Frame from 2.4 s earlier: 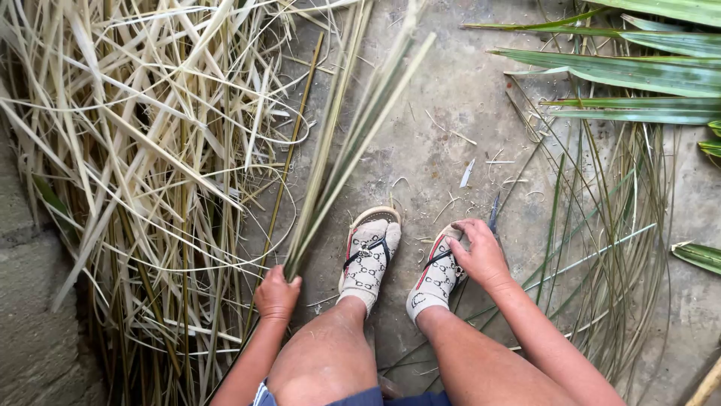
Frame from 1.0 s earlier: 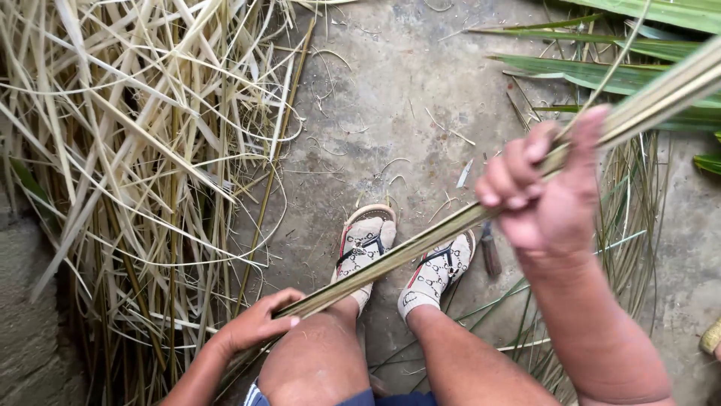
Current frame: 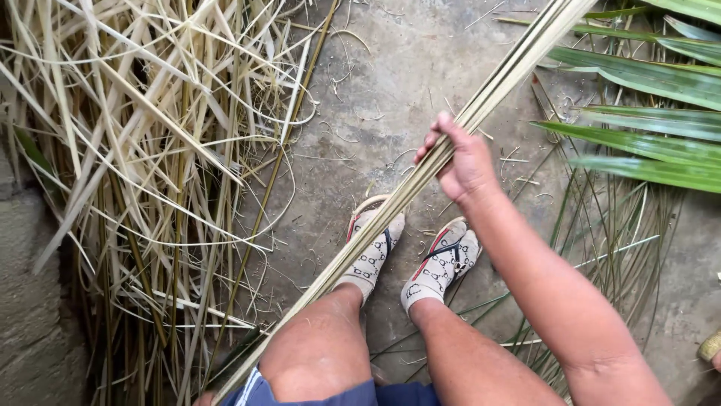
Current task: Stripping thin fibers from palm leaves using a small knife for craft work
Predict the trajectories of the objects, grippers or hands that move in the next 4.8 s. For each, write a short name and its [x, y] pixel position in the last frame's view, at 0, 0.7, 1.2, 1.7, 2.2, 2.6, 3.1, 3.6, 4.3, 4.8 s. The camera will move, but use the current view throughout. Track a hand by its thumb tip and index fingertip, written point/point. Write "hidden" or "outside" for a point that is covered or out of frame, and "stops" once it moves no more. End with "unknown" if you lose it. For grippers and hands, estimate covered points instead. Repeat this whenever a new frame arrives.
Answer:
bundle of long pale palm strips: [411, 186] [377, 194] [371, 161] stops
small wooden-handled knife: [504, 225] [504, 225] [504, 225] [504, 225] [504, 225] [535, 214] [536, 225] [530, 219] [510, 203] [583, 165]
long yellow-brown stalk: [281, 152] [281, 152] [297, 164] [246, 149] [157, 124] stops
single thin palm strip: hidden hidden hidden hidden hidden hidden hidden hidden [381, 186] [385, 240]
left hand: [232, 387]/[229, 368] [264, 242]/[244, 239] [161, 286]/[179, 266] outside [326, 155]/[344, 123] [267, 105]/[287, 75] [374, 157]/[380, 141] [359, 151]/[351, 134] [370, 188]/[377, 179] [373, 249]/[370, 247]
right hand: [447, 113]/[438, 124] [370, 192]/[385, 188] [409, 193]/[399, 196] [421, 195]/[418, 189] [498, 210]/[502, 209] [505, 241]/[516, 235] [509, 243]/[520, 239] [518, 227]/[516, 227] [480, 217]/[483, 217] [542, 191]/[529, 184]

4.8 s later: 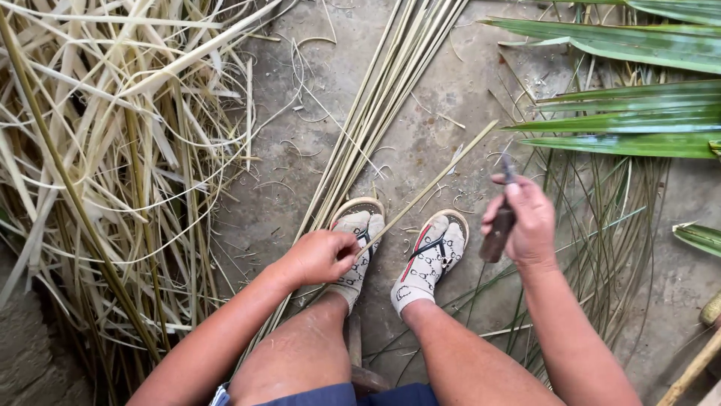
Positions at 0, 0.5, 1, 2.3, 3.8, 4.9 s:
small wooden-handled knife: [505, 209] [431, 218] [397, 242] [407, 228] [408, 242] [422, 229]
single thin palm strip: [363, 250] [388, 236] [397, 221] [398, 216] [394, 224] [395, 223]
left hand: [351, 262]/[348, 260] [379, 237]/[395, 228] [395, 226]/[388, 241] [390, 226]/[395, 237] [390, 230]/[393, 231] [392, 231]/[396, 222]
right hand: [515, 184]/[501, 178] [448, 202]/[442, 186] [412, 227]/[400, 213] [420, 220]/[412, 201] [407, 230]/[395, 215] [428, 216]/[425, 195]

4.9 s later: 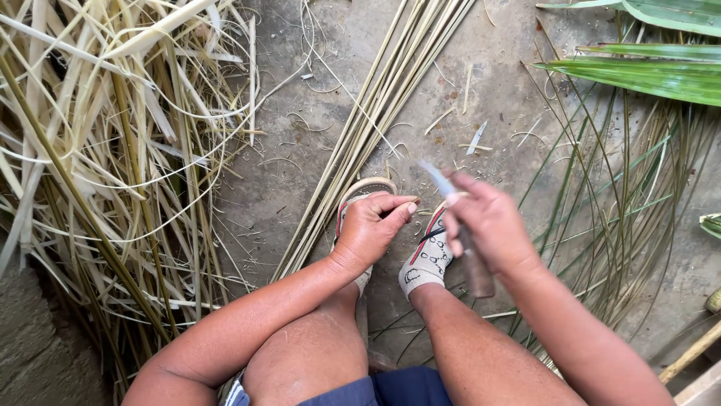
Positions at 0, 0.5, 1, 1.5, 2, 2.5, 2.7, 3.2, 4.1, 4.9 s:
small wooden-handled knife: [461, 220] [467, 205] [445, 231] [444, 233] [546, 177] [438, 232] [440, 232] [474, 211] [511, 198] [462, 218]
left hand: [411, 210]/[416, 200] [408, 213]/[413, 203] [405, 206]/[411, 208] [409, 215]/[411, 224] [405, 213]/[411, 219] [408, 207]/[413, 214] [406, 210]/[410, 219] [403, 206]/[407, 212] stops
right hand: [452, 196]/[450, 173] [461, 177]/[456, 166] [436, 212]/[429, 184] [439, 219]/[425, 202] [545, 153]/[530, 134] [426, 218]/[414, 198] [429, 215]/[416, 195] [470, 187]/[460, 157] [517, 159]/[504, 139] [456, 188]/[451, 177]

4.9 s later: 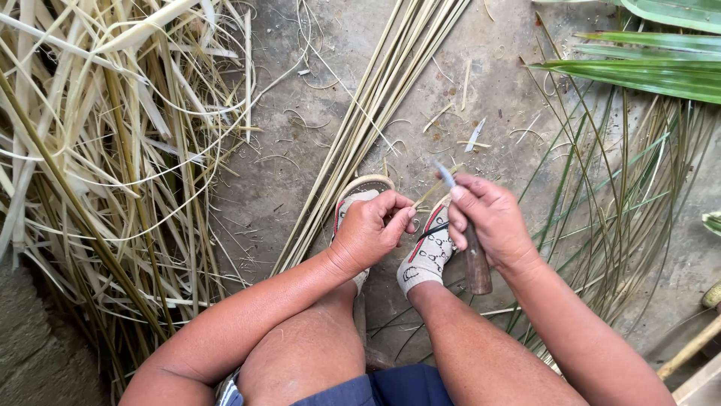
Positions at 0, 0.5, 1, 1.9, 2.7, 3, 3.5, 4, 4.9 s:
small wooden-handled knife: [465, 220] [472, 215] [453, 232] [481, 222] [499, 202] [495, 211] [479, 219] [476, 220] [476, 232]
single thin palm strip: [417, 204] [418, 206] [417, 204] [415, 199] [444, 170] [458, 189] [454, 207] stops
left hand: [409, 213]/[411, 213] [410, 213]/[412, 217] [405, 213]/[410, 215] [405, 209]/[420, 195] [435, 177]/[444, 170] [447, 194]/[452, 186] [453, 209]/[455, 202] [449, 216]/[448, 213] [447, 207]/[447, 202]
right hand: [460, 189]/[454, 178] [463, 182]/[462, 176] [445, 212]/[440, 190] [467, 207]/[471, 178] [500, 192]/[491, 219] [486, 211]/[484, 173] [468, 226]/[466, 186] [469, 229]/[461, 197] [470, 227]/[469, 185]

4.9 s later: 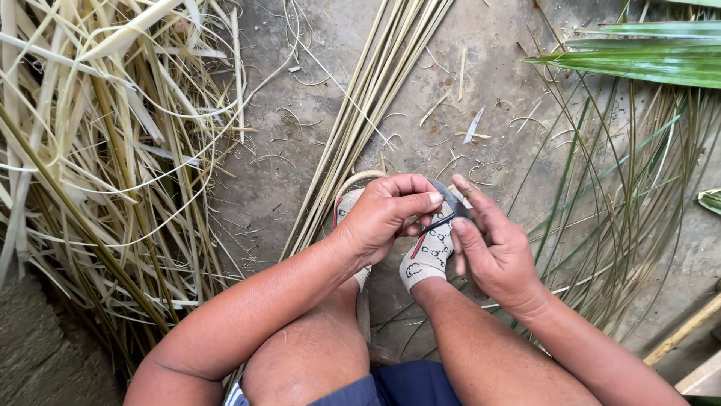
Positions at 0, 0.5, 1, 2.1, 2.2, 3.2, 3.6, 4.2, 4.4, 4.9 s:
small wooden-handled knife: [465, 226] [456, 231] [457, 225] [451, 217] [452, 215] [479, 189] [461, 195] [469, 193] [464, 183] [455, 183]
single thin palm strip: [442, 197] [447, 192] [448, 193] [433, 193] [435, 195] [420, 198] [419, 177] [416, 174] [429, 182] [433, 185]
left hand: [436, 200]/[436, 196] [446, 195]/[445, 189] [442, 195]/[443, 189] [430, 194]/[431, 195] [429, 194]/[430, 194] [407, 203]/[414, 197] [413, 190]/[417, 171] [406, 181]/[411, 172] [420, 187]/[426, 179] [427, 196]/[431, 187]
right hand: [459, 220]/[457, 177] [457, 216]/[451, 175] [460, 207]/[449, 179] [447, 213]/[442, 178] [446, 213]/[441, 179] [474, 169]/[454, 162] [457, 197]/[462, 198] [470, 186]/[460, 175] [468, 174]/[465, 197] [432, 191]/[456, 184]

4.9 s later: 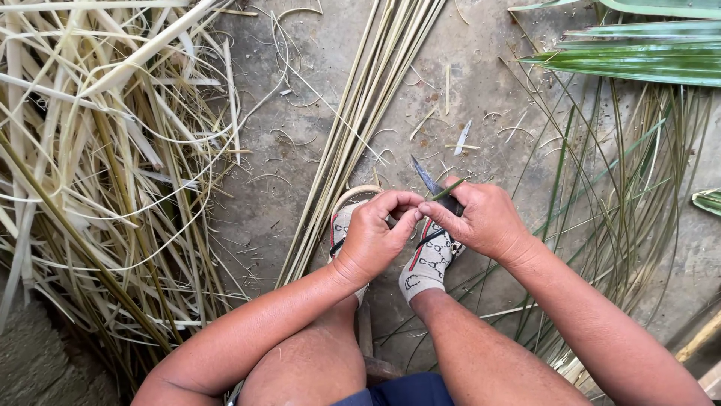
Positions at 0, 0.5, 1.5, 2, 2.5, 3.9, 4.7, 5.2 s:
small wooden-handled knife: [447, 201] [443, 205] [436, 212] [444, 217] [443, 215] [434, 223] stops
single thin palm strip: [426, 203] [427, 208] [428, 217] [435, 221] [437, 223] [426, 232] [423, 220] [421, 225]
left hand: [420, 214]/[423, 205] [419, 215]/[425, 208] [415, 221]/[422, 216] [423, 224]/[430, 221] [425, 227]/[430, 226] [416, 241]/[418, 239] [413, 226]/[415, 224] [411, 235]/[413, 231]
right hand: [425, 209]/[449, 201] [424, 212]/[446, 205] [429, 222]/[445, 216] [435, 227]/[449, 223] [437, 226]/[445, 221] [427, 234]/[446, 231] [421, 223]/[449, 232] [419, 228]/[448, 234]

